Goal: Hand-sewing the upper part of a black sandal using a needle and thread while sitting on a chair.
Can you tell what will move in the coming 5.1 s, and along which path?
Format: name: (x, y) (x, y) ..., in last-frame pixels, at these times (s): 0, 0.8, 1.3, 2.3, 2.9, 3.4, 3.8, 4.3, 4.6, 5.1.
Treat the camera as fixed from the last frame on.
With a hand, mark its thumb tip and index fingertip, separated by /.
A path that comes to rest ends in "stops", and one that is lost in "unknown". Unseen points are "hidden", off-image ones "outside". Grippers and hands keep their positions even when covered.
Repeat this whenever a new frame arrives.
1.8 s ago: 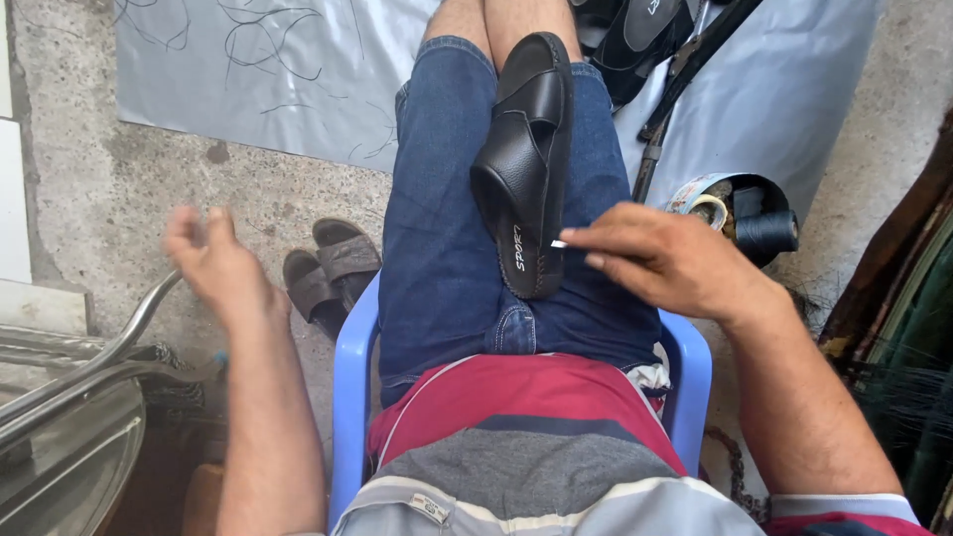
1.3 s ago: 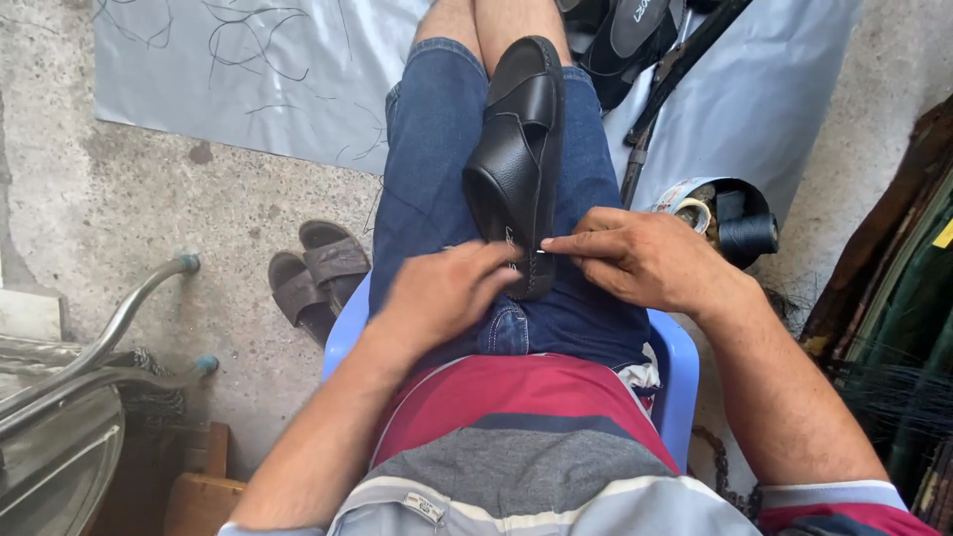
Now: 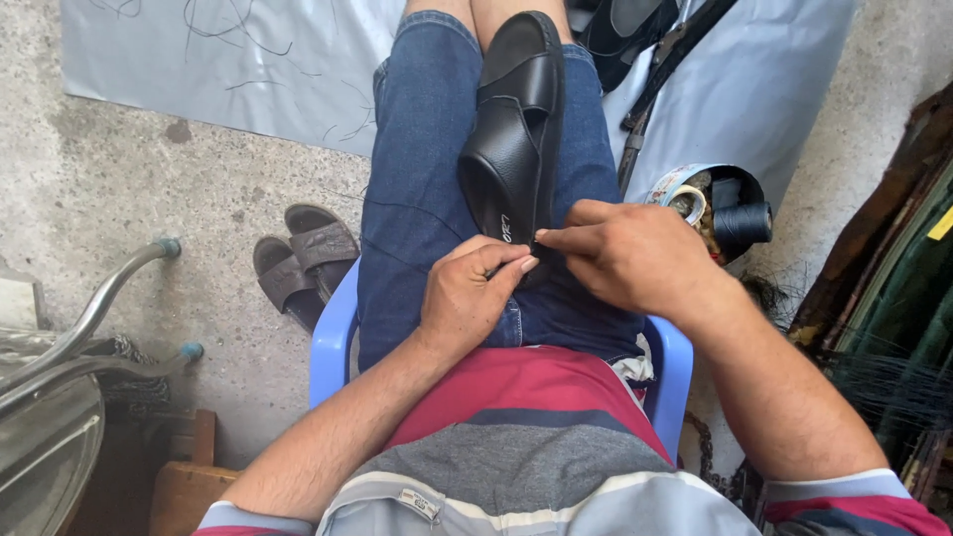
brass-handled sewing awl: (538, 243) (556, 240) (569, 237) (530, 251) (688, 184) (598, 229) (594, 231) (582, 252) (564, 226) (542, 237)
left hand: (529, 258)/(530, 247) (521, 267)/(531, 256) (520, 240)/(545, 215) (498, 250)/(489, 209) (490, 254)/(498, 240) (478, 304)/(503, 306) (513, 241)/(516, 221) (517, 265)/(521, 250) (153, 218)/(150, 209) (517, 266)/(506, 211)
right hand: (571, 255)/(543, 238) (561, 250)/(541, 238) (618, 248)/(581, 224) (517, 256)/(506, 238) (690, 169)/(684, 134) (562, 235)/(562, 227) (557, 235)/(559, 230) (550, 263)/(553, 250) (596, 247)/(558, 220) (578, 244)/(543, 231)

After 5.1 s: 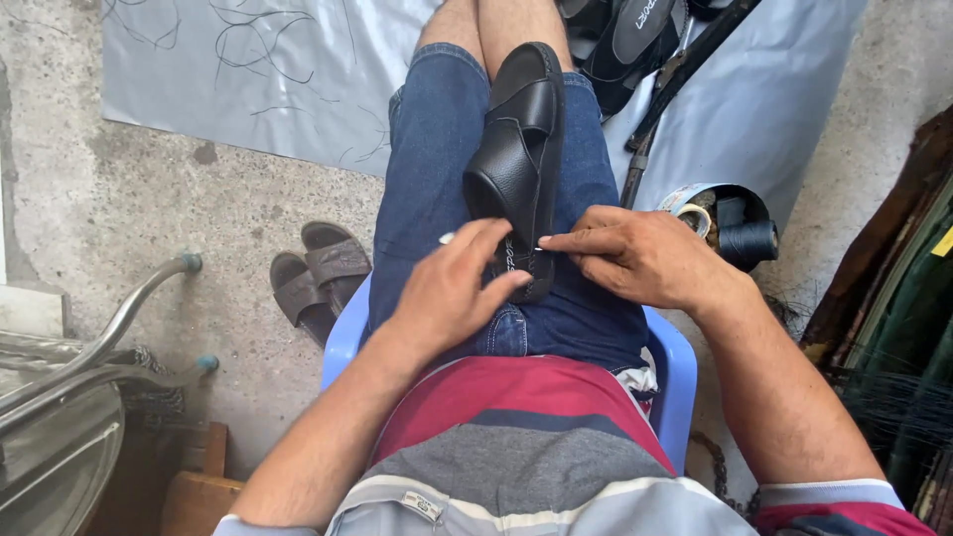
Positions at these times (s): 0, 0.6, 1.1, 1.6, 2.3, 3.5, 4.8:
brass-handled sewing awl: (543, 249) (543, 247) (545, 243) (540, 241) (540, 245) (610, 230) (579, 250)
left hand: (520, 276)/(510, 224) (531, 270)/(517, 221) (540, 265)/(530, 220) (538, 265)/(528, 220) (507, 266)/(514, 258) (526, 246)/(547, 221) (490, 281)/(498, 232)
right hand: (578, 256)/(545, 243) (580, 254)/(544, 242) (575, 257)/(549, 241) (565, 255)/(546, 238) (562, 254)/(545, 243) (634, 258)/(603, 222) (544, 265)/(533, 264)

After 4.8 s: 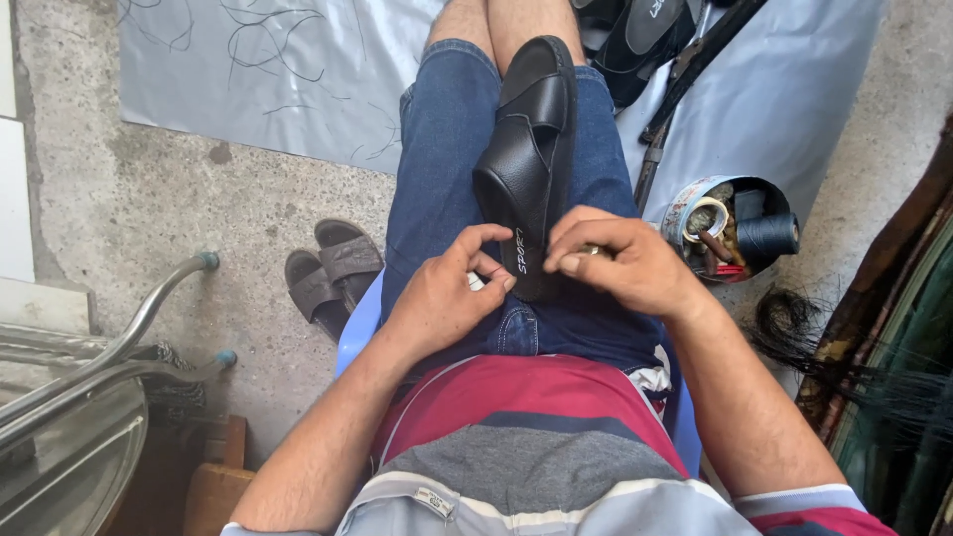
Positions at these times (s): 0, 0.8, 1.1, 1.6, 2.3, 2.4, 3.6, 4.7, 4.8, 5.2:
black leather sandal: (527, 164) (526, 162) (527, 166) (527, 167) (526, 166) (529, 170) (549, 230) (569, 200) (572, 205) (592, 246)
brass-handled sewing awl: (588, 252) (665, 201) (595, 237) (603, 240) (622, 231) (642, 207) (667, 244) (679, 255) (684, 262) (767, 319)
left hand: (499, 282)/(507, 233) (510, 261)/(521, 249) (502, 268)/(516, 253) (494, 283)/(513, 265) (525, 253)/(512, 207) (530, 242)/(511, 193) (482, 266)/(505, 248) (305, 287)/(305, 258) (318, 302)/(305, 239) (480, 335)/(499, 317)
right hand: (552, 267)/(542, 266) (675, 195)/(682, 161) (563, 241)/(569, 234) (568, 243)/(574, 237) (582, 231)/(577, 217) (600, 203)/(592, 187) (639, 250)/(630, 229) (632, 264)/(638, 215) (633, 274)/(643, 220) (692, 331)/(702, 254)

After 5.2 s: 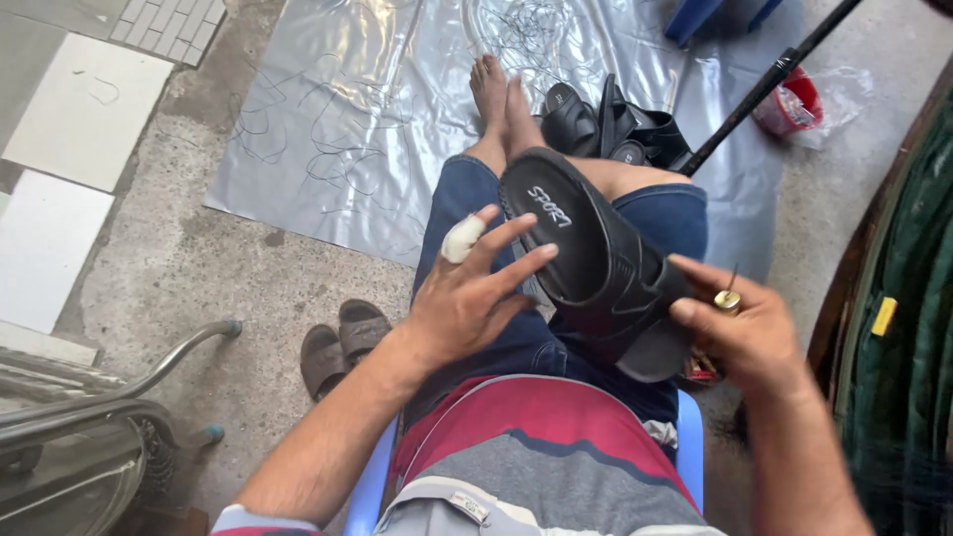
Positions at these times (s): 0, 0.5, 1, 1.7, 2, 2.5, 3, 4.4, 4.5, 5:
black leather sandal: (599, 265) (557, 217) (533, 229) (545, 222) stops
brass-handled sewing awl: (727, 299) (644, 306) (608, 301) (615, 277) (584, 271) (570, 281) stops
left hand: (526, 294)/(548, 256) (539, 268)/(532, 280) (532, 282)/(534, 286) (571, 318)/(540, 266) (567, 319)/(538, 272) (566, 319)/(535, 269) (565, 317)/(537, 265) (569, 318)/(557, 265) (569, 318)/(558, 265) (542, 308)/(544, 282)
right hand: (677, 311)/(676, 262) (608, 301)/(600, 261) (570, 309)/(573, 283) (587, 277)/(583, 251) (607, 280)/(584, 265) (597, 287)/(577, 280) (596, 283)/(569, 276) (588, 289)/(572, 280) stops

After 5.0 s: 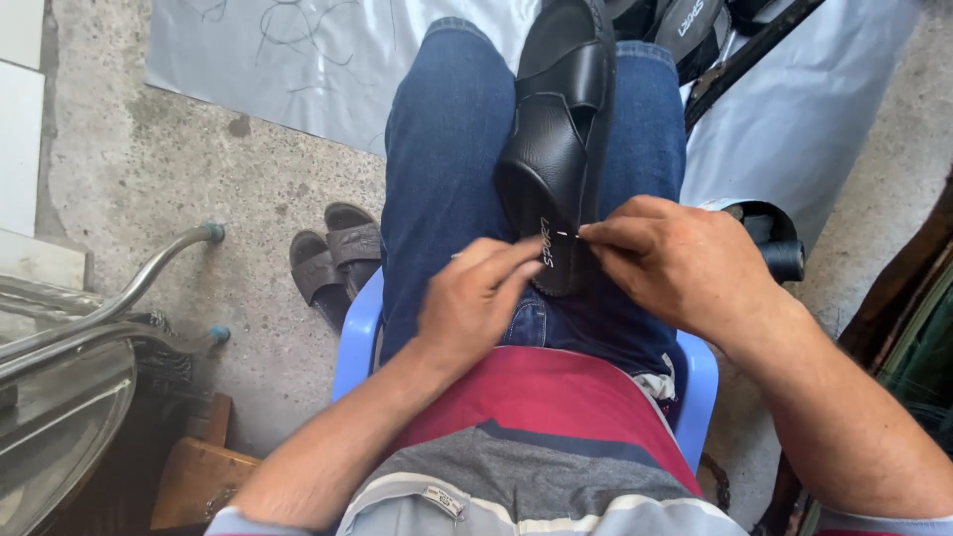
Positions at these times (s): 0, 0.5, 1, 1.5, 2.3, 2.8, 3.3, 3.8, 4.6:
brass-handled sewing awl: (573, 235) (578, 231) (579, 233) (633, 259) (594, 238) (655, 269) (582, 257) (589, 252) (600, 245)
left hand: (538, 270)/(545, 235) (549, 239)/(552, 225) (552, 257)/(571, 214) (583, 260)/(588, 247) (566, 272)/(574, 269) (559, 280)/(568, 275) (554, 283)/(562, 278) (553, 279)/(563, 276) (499, 368)/(514, 383)
right hand: (601, 252)/(591, 235) (601, 246)/(588, 230) (621, 258)/(590, 233) (657, 284)/(618, 222) (604, 249)/(612, 246) (603, 271)/(597, 251) (589, 260)/(595, 247) outside/(911, 154) (575, 241)/(560, 225)

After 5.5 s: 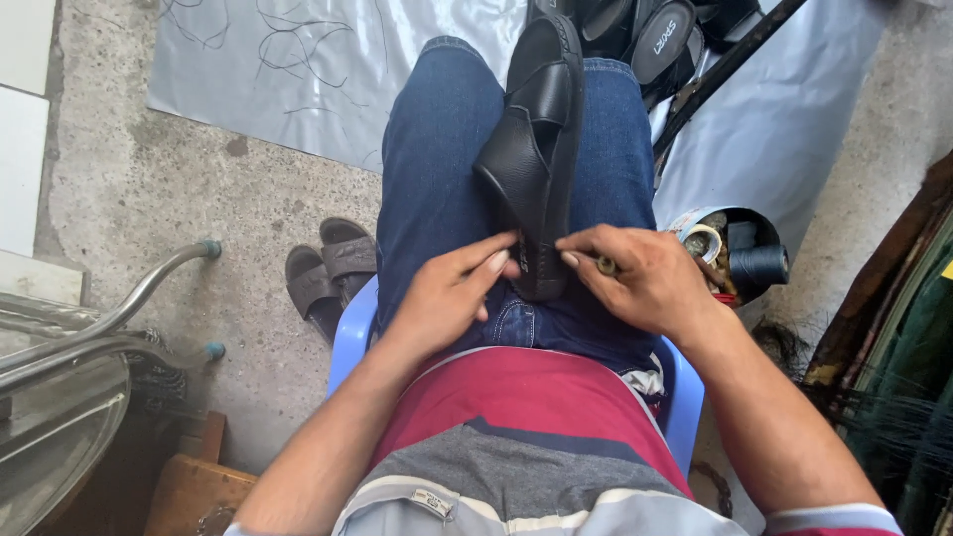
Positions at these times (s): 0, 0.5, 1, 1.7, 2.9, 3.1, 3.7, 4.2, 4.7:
brass-handled sewing awl: (606, 265) (563, 248) (549, 234) (549, 237) (583, 229) (596, 243) (567, 231) stops
left hand: (498, 257)/(509, 240) (497, 268)/(480, 202) (535, 263)/(513, 218) (533, 264)/(515, 220) (560, 255)/(567, 229) (570, 254)/(578, 226) (478, 288)/(484, 293) (519, 235)/(517, 219) (527, 247)/(541, 227)
right hand: (566, 262)/(559, 246) (605, 263)/(563, 236) (593, 246)/(551, 227) (592, 248)/(551, 227) (597, 248)/(581, 235) (601, 247)/(584, 235) (592, 245)/(570, 228) (586, 245)/(566, 229) (615, 263)/(572, 227)

